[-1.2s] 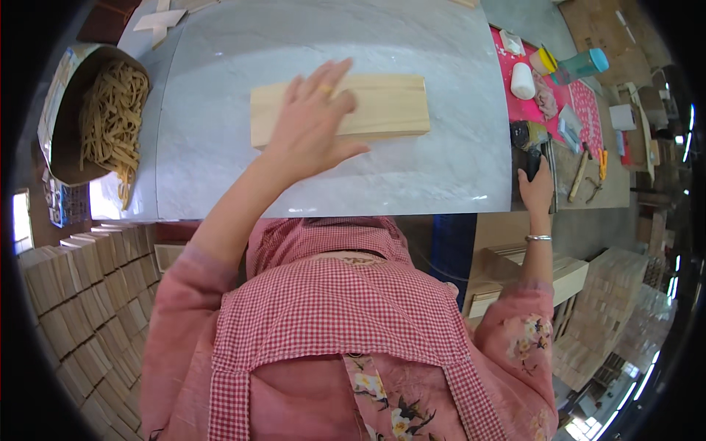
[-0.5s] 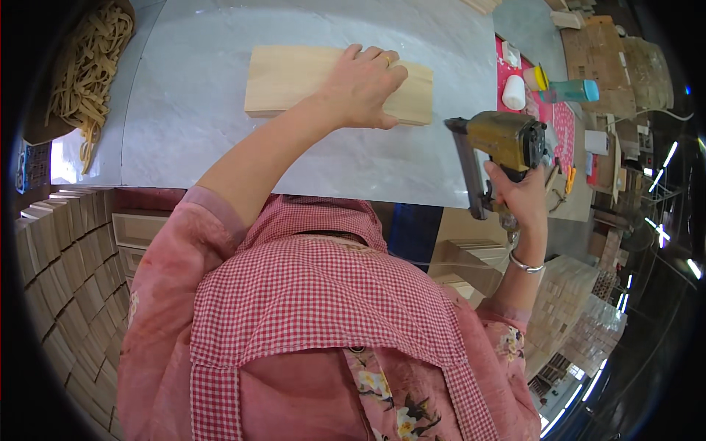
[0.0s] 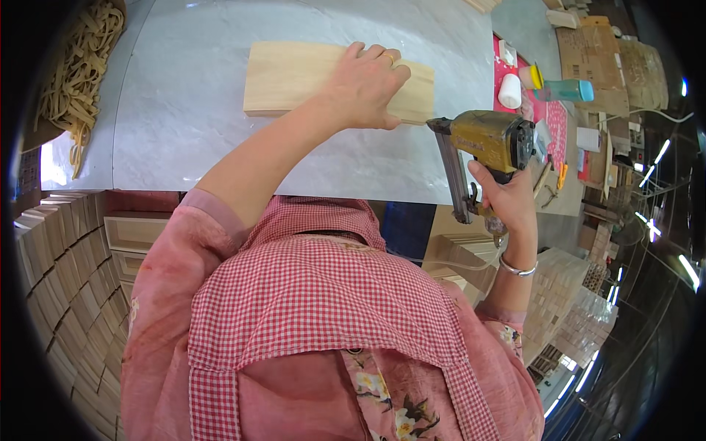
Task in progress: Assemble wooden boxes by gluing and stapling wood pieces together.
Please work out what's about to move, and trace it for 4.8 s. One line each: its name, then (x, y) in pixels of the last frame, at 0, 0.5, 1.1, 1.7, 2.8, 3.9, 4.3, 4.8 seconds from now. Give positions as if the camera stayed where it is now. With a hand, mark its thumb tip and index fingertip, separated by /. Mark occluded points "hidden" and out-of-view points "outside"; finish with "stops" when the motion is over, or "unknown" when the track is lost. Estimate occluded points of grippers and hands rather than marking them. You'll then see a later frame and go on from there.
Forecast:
light wooden box: (338, 82) (338, 81) (348, 79) (350, 77) (341, 70) (303, 54) (319, 53) (298, 47)
yellow and black pneumatic staple gun: (485, 143) (481, 140) (457, 124) (453, 120) (377, 112) (428, 172) (375, 178) (417, 132)
left hand: (390, 112)/(393, 79) (370, 108)/(382, 66) (296, 100)/(298, 63) (301, 102)/(301, 66) (292, 115)/(288, 72) (262, 52)/(257, 30) outside (245, 7)/outside
right hand: (473, 167)/(479, 167) (473, 163)/(478, 158) (448, 154)/(457, 144) (438, 149)/(447, 148) (364, 152)/(380, 136) (415, 201)/(427, 188) (365, 209)/(376, 191) (403, 167)/(414, 154)

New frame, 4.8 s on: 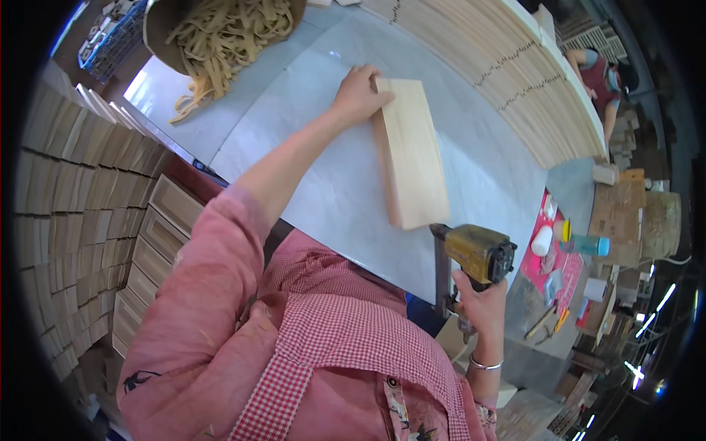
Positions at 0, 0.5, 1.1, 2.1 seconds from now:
yellow and black pneumatic staple gun: (474, 256) (467, 253) (465, 255) (487, 239)
left hand: (387, 96)/(378, 79) (378, 98)/(369, 83) (382, 98)/(378, 84) (370, 92)/(366, 86)
right hand: (457, 277)/(465, 271) (457, 275)/(466, 271) (453, 275)/(464, 265) (471, 261)/(480, 252)

